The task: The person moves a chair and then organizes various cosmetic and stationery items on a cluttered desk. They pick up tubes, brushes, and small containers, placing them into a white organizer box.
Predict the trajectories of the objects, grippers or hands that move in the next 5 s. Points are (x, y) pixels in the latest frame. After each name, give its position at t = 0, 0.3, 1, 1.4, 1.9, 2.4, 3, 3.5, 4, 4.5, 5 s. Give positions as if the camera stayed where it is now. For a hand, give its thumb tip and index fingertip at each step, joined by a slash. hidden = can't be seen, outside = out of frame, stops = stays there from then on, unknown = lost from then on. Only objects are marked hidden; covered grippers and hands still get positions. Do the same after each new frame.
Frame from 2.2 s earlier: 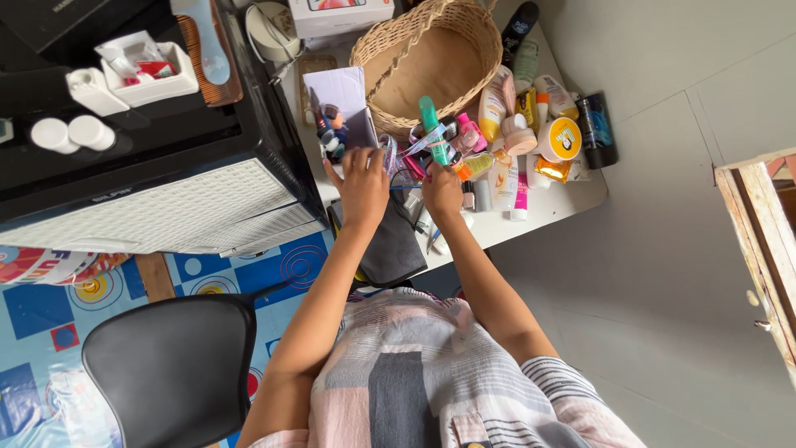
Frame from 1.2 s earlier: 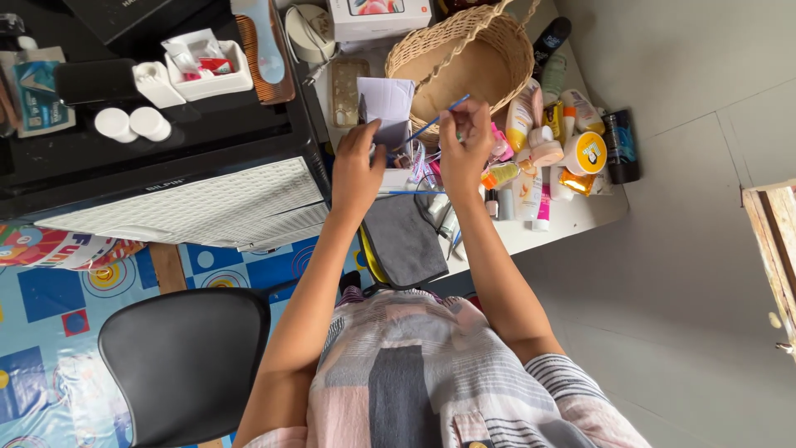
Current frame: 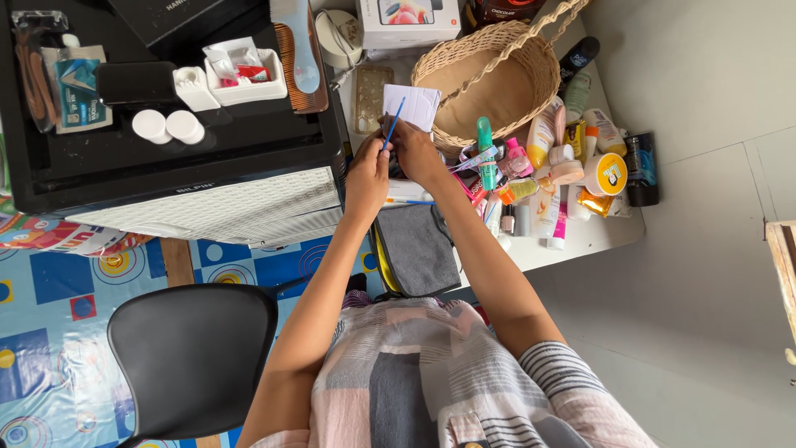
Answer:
blue-handled brush: (393, 124) (391, 120) (392, 121) (398, 115) (457, 145) (389, 118) (404, 121) (424, 127) (417, 120) (423, 141) (413, 120)
blue-handled brush: hidden hidden hidden (446, 137) (460, 149) (394, 124) (407, 126) (423, 136) (419, 124) (429, 147) (420, 123)
left hand: (386, 149)/(391, 148) (384, 148)/(389, 142) (386, 152)/(393, 148) (392, 150)/(398, 147) (441, 179)/(446, 173) (385, 156)/(385, 158) (393, 162)/(384, 149) (396, 157)/(398, 147) (402, 152)/(406, 148) (399, 127)/(423, 125) (419, 136)/(422, 135)
right hand: (395, 140)/(383, 125) (398, 137)/(391, 131) (393, 144)/(390, 140) (482, 120)/(485, 111) (468, 135)/(473, 133) (422, 166)/(427, 148) (413, 143)/(429, 145) (432, 145)/(432, 127) (440, 134)/(449, 104) (437, 137)/(429, 134) (413, 156)/(415, 162)

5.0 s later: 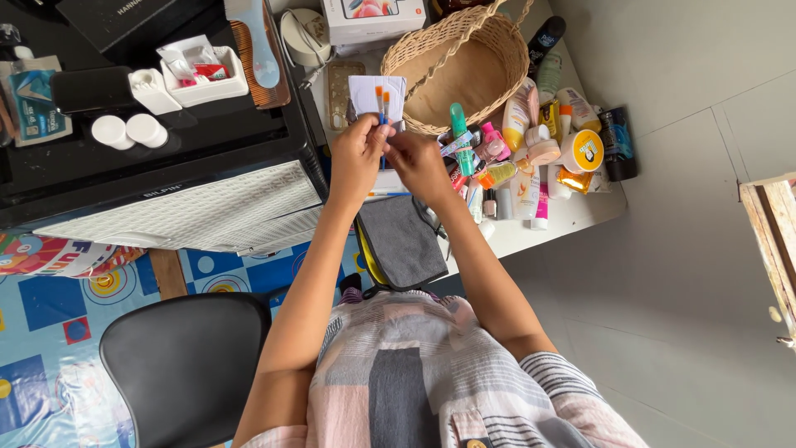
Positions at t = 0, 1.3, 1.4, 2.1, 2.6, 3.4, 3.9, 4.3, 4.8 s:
blue-handled brush: (379, 109) (399, 122) (399, 120) hidden hidden hidden hidden hidden hidden
blue-handled brush: (387, 112) (402, 122) (402, 120) hidden hidden hidden hidden hidden hidden
blue-handled brush: (393, 194) (393, 194) (393, 194) (393, 194) (413, 188) (441, 155) (408, 98) (406, 95) hidden
left hand: (386, 125)/(390, 124) (383, 151)/(389, 141) (387, 152)/(392, 139) (390, 152)/(397, 141) (398, 163)/(404, 154) (416, 155)/(413, 148) (386, 109)/(385, 115) (391, 119)/(386, 123) (393, 127)/(390, 120)
right hand: (383, 146)/(386, 151) (393, 122)/(402, 119) (393, 123)/(402, 119) (427, 143)/(424, 138) (421, 194)/(414, 189) (433, 163)/(434, 159) (428, 146)/(423, 136) (468, 166)/(464, 161) (463, 174)/(457, 170)

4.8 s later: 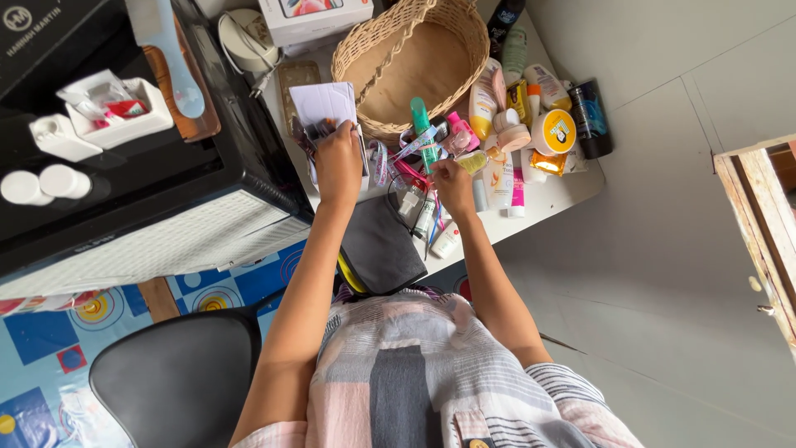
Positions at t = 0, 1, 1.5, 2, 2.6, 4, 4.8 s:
slim blue makeup brush: (430, 231) (434, 228) (440, 210) (411, 198) (337, 131) hidden hidden
left hand: (356, 134)/(352, 127) (384, 174)/(383, 155) (397, 203)/(411, 188) (403, 187)/(403, 178) (358, 132)/(348, 141) (418, 206)/(418, 199) (431, 234)/(426, 225)
right hand: (437, 172)/(431, 168) (426, 223)/(437, 221) (439, 194)/(438, 202) (417, 180)/(417, 191) (397, 157)/(394, 167) (451, 183)/(447, 179) (436, 201)/(436, 193)

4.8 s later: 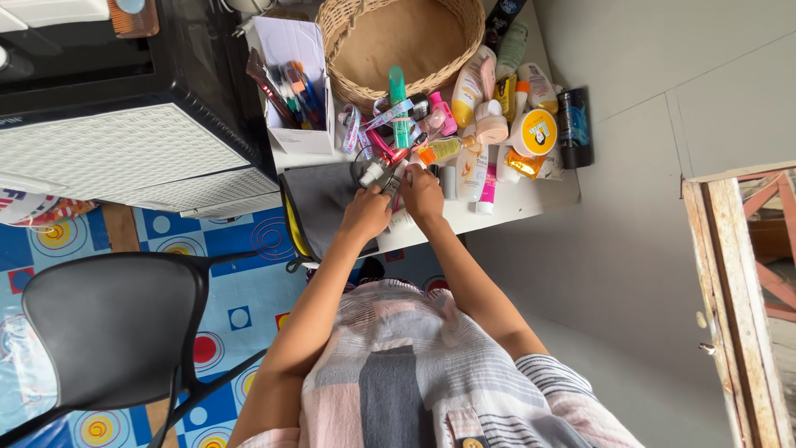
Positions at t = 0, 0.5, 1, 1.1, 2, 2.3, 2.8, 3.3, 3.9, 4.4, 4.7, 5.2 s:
bunch of pink eyebrow razors: (381, 144) (381, 144) (381, 144) (381, 144) (383, 149) (384, 150) (379, 148) (385, 146) (378, 143) (373, 136) (367, 141) (375, 162)
green spray bottle: (399, 106) (399, 106) (392, 96) (390, 99) (344, 115) stops
left hand: (390, 211)/(389, 202) (381, 209)/(380, 213) (376, 207)/(383, 208) (373, 200)/(381, 199) (354, 189)/(362, 183) (362, 179)/(368, 176) (388, 161)/(392, 156) (392, 155)/(396, 148) (381, 154)/(386, 148) (369, 151)/(377, 151) (358, 147)/(373, 154) (365, 153)/(372, 176)
right hand: (404, 181)/(407, 172) (392, 150)/(392, 149) (383, 147)/(393, 145) (382, 147)/(393, 142) (387, 145)/(387, 150) (384, 164)/(393, 157) (380, 180)/(391, 182) (389, 167)/(402, 189) (377, 166)/(389, 190) (387, 153)/(394, 182) (402, 155)/(392, 158) (389, 169)/(379, 164)

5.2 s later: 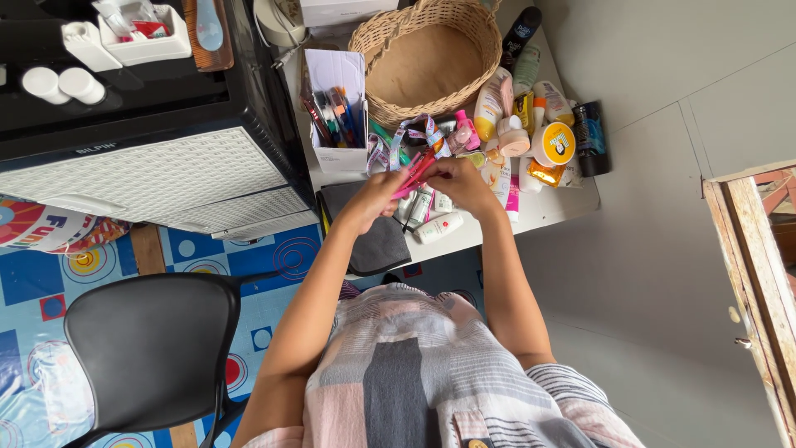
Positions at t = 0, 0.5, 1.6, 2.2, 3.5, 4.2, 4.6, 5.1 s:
bunch of pink eyebrow razors: (414, 175) (421, 173) (389, 165) (364, 148) (344, 121) stops
left hand: (405, 167)/(410, 189) (415, 196)/(416, 199) (378, 146)/(388, 154) (370, 148)/(379, 148) (328, 133)/(333, 121) (339, 134)/(344, 121) (345, 140)/(355, 126) (384, 182)/(394, 177)
right hand: (428, 181)/(418, 177) (419, 189)/(416, 148) (414, 164)/(411, 159) (384, 159)/(388, 146) (367, 108)/(364, 105) (357, 126)/(355, 119) (370, 122)/(364, 114) (438, 163)/(437, 161)

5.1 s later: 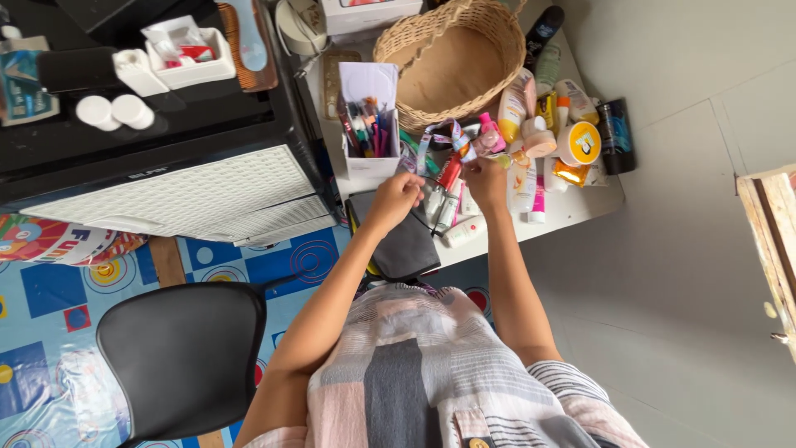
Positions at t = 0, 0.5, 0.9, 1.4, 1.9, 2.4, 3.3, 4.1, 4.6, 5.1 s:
thin pink brush: hidden hidden (458, 196) (450, 194) (441, 143) (379, 129) hidden hidden hidden hidden
green spray bottle: (418, 151) (418, 151) (418, 151) (418, 151) (418, 151) (418, 151) (418, 151) (418, 151) (433, 145) (502, 99)
purple patterned lanyard: (439, 136) (439, 136) (439, 136) (439, 136) (439, 136) (439, 136) (439, 136) (439, 136) (439, 136) (471, 125)
left hand: (418, 189)/(426, 184) (437, 212)/(439, 216) (443, 215)/(446, 217) (453, 214)/(452, 207) (427, 173)/(430, 170) (362, 130)/(364, 128) (405, 163)/(410, 142) (429, 219)/(426, 214) (428, 210)/(427, 203) (453, 157)/(440, 125)
right hand: (466, 167)/(464, 165) (460, 207)/(466, 204) (456, 205)/(461, 203) (453, 189)/(450, 194) (431, 158)/(434, 167) (405, 148)/(400, 149) (423, 177)/(419, 174) (431, 170)/(433, 164) (443, 158)/(447, 161) (514, 117)/(505, 110)

